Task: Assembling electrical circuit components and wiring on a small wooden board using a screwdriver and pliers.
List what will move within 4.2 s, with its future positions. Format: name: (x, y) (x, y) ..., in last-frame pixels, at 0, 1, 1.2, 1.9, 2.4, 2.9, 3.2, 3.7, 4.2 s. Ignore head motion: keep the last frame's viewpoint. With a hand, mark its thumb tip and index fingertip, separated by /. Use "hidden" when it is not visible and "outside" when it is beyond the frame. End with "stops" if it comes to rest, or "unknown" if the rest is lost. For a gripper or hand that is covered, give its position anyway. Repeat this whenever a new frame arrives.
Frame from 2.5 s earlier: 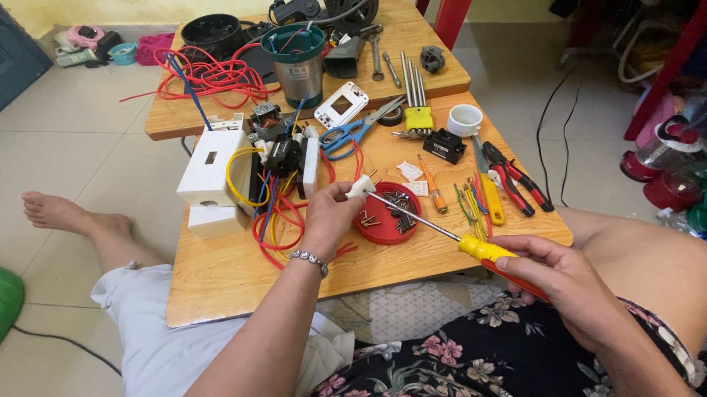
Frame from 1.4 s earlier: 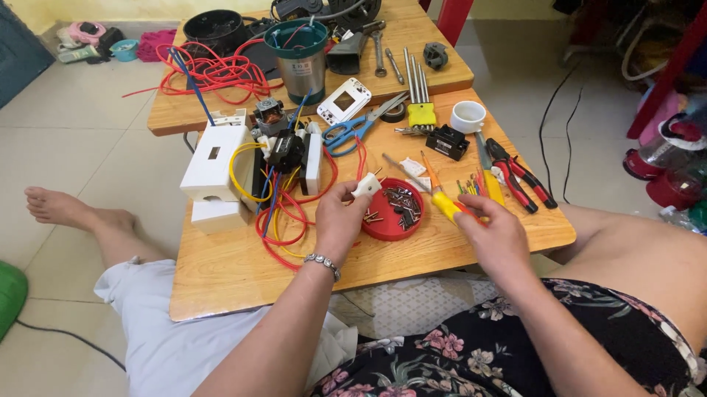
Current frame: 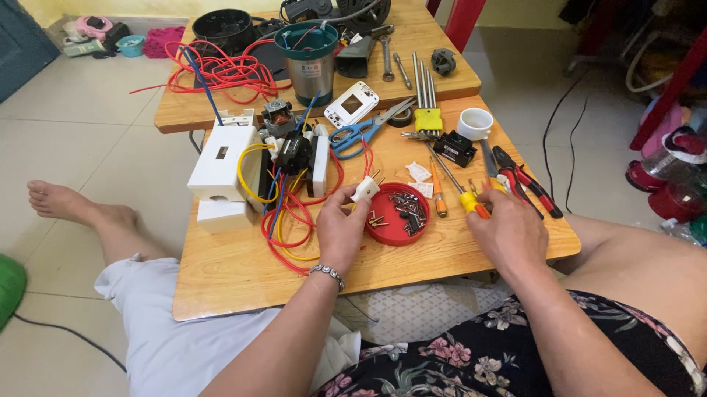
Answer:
small orange tester screwdriver: (436, 190) (450, 182) (460, 191) (409, 223) stops
right hand: (474, 216)/(481, 203) (460, 192)/(465, 184) (472, 201)/(468, 193) (421, 235)/(414, 227) (418, 233)/(411, 230) (415, 234)/(414, 224) (419, 229)/(411, 229) (418, 227)/(407, 226) (410, 240)/(410, 219)

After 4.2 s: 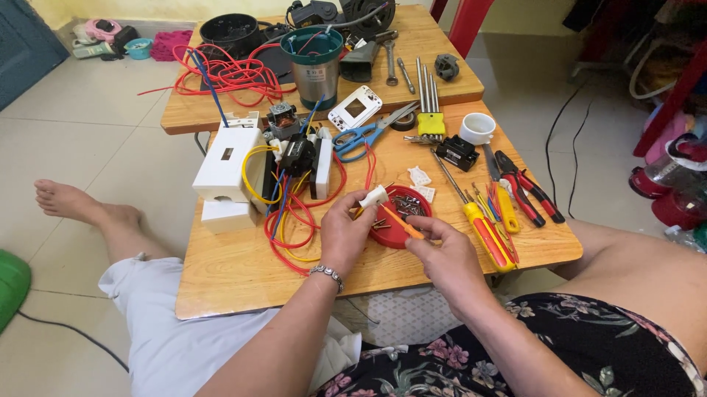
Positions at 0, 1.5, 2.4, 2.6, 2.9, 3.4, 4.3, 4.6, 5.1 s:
small orange tester screwdriver: (407, 227) (410, 220) (421, 208) (422, 210) (430, 211) (414, 200) (416, 205) (407, 223) (409, 225)
white plug housing base: (373, 198) (374, 198) (378, 202) (377, 200) (371, 195) (386, 214) (378, 198) (375, 197) (380, 205)
white plug cover: (373, 198) (374, 198) (378, 202) (377, 200) (371, 195) (386, 214) (378, 197) (375, 196) (380, 204)
left hand: (374, 212)/(371, 197) (375, 213)/(371, 198) (377, 215)/(375, 198) (375, 214)/(374, 194) (368, 210)/(362, 190) (371, 225)/(378, 211) (373, 201)/(370, 198) (376, 208)/(367, 197) (386, 216)/(374, 204)
right hand: (410, 242)/(411, 221) (416, 234)/(402, 215) (432, 216)/(418, 207) (435, 219)/(425, 208) (443, 219)/(437, 211) (401, 203)/(409, 213) (414, 210)/(411, 200) (414, 232)/(404, 219) (413, 231)/(405, 223)

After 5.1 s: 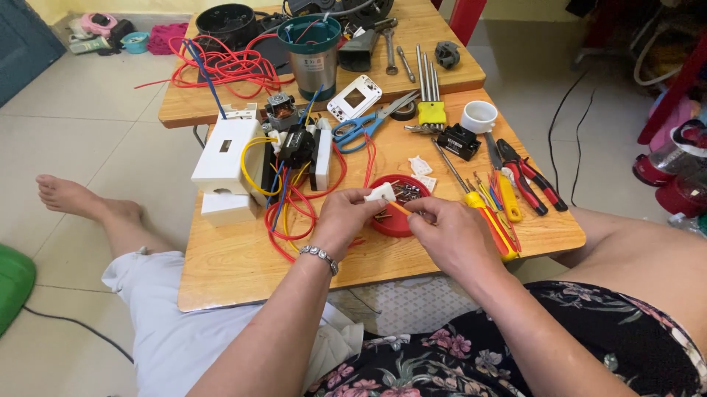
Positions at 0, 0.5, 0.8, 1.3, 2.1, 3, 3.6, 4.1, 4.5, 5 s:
small orange tester screwdriver: (411, 214) (412, 213) (410, 212) (407, 209) (422, 211) (431, 181) (432, 187) (428, 190) (459, 184) (443, 173)
white plug housing base: (381, 195) (389, 196) (389, 197) (390, 197) (383, 202) (404, 189) (408, 186) (394, 188) (376, 185) (366, 184)
white plug cover: (381, 194) (389, 195) (389, 196) (390, 195) (383, 200) (404, 189) (400, 197) (397, 204) (434, 196) (424, 182)
yellow wires with brass plug pins: hidden hidden hidden hidden hidden hidden (418, 177) (400, 176) (381, 173) (370, 172)
left hand: (388, 206)/(376, 194) (392, 210)/(384, 198) (391, 209)/(382, 197) (390, 208)/(381, 196) (386, 213)/(376, 201) (412, 198)/(408, 181) (403, 196)/(402, 184) (385, 188)/(387, 184) (369, 192)/(368, 184) (364, 191)/(363, 185)
right hand: (415, 221)/(407, 212) (414, 217)/(408, 210) (417, 215)/(411, 212) (413, 213)/(408, 210) (429, 217)/(424, 214) (405, 174)/(410, 187) (404, 181)/(413, 195) (400, 186)/(409, 196) (436, 198)/(441, 184) (421, 190)/(431, 180)

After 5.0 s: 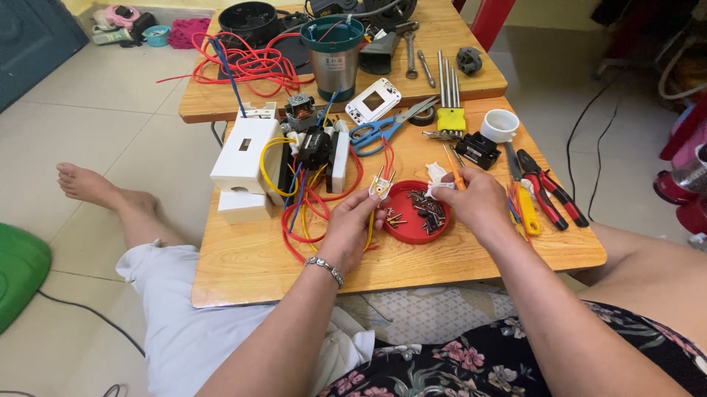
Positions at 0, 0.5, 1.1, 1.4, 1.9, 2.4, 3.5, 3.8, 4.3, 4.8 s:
small orange tester screwdriver: (458, 180) (497, 171) (397, 212) (400, 210) (400, 209) hidden hidden hidden (419, 207) (426, 218)
white plug housing base: (380, 187) (374, 188) (378, 185) (385, 179) (385, 180) (383, 181) (366, 198) (365, 198) (346, 184) (360, 195)
white plug cover: (440, 187) (468, 179) (457, 180) stops
yellow wires with brass plug pins: (384, 175) (375, 176) (379, 173) (386, 167) (386, 167) (383, 170) (363, 187) (362, 187) (340, 175) (354, 180)
left hand: (378, 194)/(376, 188) (374, 196)/(370, 190) (376, 200)/(371, 183) (383, 200)/(375, 178) (389, 202)/(379, 179) (386, 191)/(382, 176) (361, 185)/(375, 185) (361, 185)/(374, 185) (345, 174)/(350, 177) (362, 177)/(365, 181)
right hand: (436, 196)/(446, 185) (478, 180)/(481, 176) (402, 216)/(391, 201) (402, 215)/(393, 195) (409, 215)/(400, 193) (406, 219)/(386, 189) (391, 231)/(371, 202) (392, 233)/(371, 203) (426, 217)/(412, 191) (415, 224)/(397, 201)

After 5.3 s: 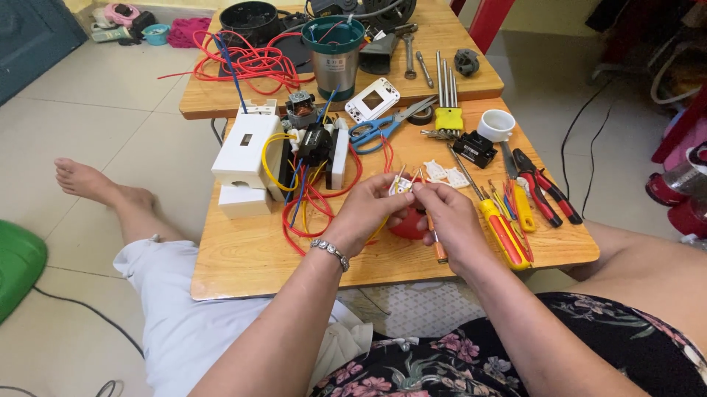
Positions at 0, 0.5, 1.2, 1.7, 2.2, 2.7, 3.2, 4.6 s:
large yellow and red screwdriver: (487, 206) (487, 206) (487, 206) (487, 206) (487, 206) (489, 208) (508, 187) (457, 244)
small orange tester screwdriver: (432, 225) (436, 222) (484, 179) (464, 228) (462, 207) stops
white plug housing base: (401, 187) (405, 197) (455, 188) (455, 176) stops
yellow wires with brass plug pins: (408, 175) (408, 187) (377, 179) (372, 184) (371, 183) (367, 184) (370, 185) (356, 169)
left hand: (415, 195)/(402, 177) (411, 209)/(404, 185) (380, 184)/(385, 183) (376, 194)/(373, 189) (373, 193)/(370, 191) (370, 192)/(369, 196) (376, 196)/(371, 198) (354, 171)/(361, 177)
right hand: (416, 188)/(411, 196) (416, 196)/(415, 198) (471, 187)/(469, 188) (457, 203)/(461, 187) (466, 199)/(473, 181) (486, 228)/(504, 217) (503, 211)/(520, 197) (472, 259)/(459, 251)

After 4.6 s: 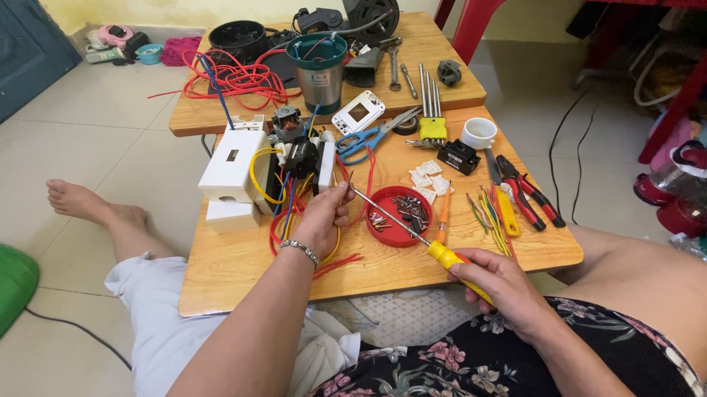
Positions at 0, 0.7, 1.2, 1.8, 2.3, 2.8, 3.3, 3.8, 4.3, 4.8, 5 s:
large yellow and red screwdriver: (439, 251) (440, 250) (441, 251) (448, 250) (452, 252) (447, 248) (447, 249) (446, 248) (448, 247) stops
right hand: (457, 266)/(445, 258) (457, 265)/(444, 259) (457, 263)/(444, 261) (461, 259)/(448, 270) (457, 267)/(446, 274) (458, 262)/(452, 246) (453, 267)/(452, 252) (455, 263)/(454, 248) (456, 273)/(457, 251) (458, 269)/(458, 249) (456, 270)/(455, 242)

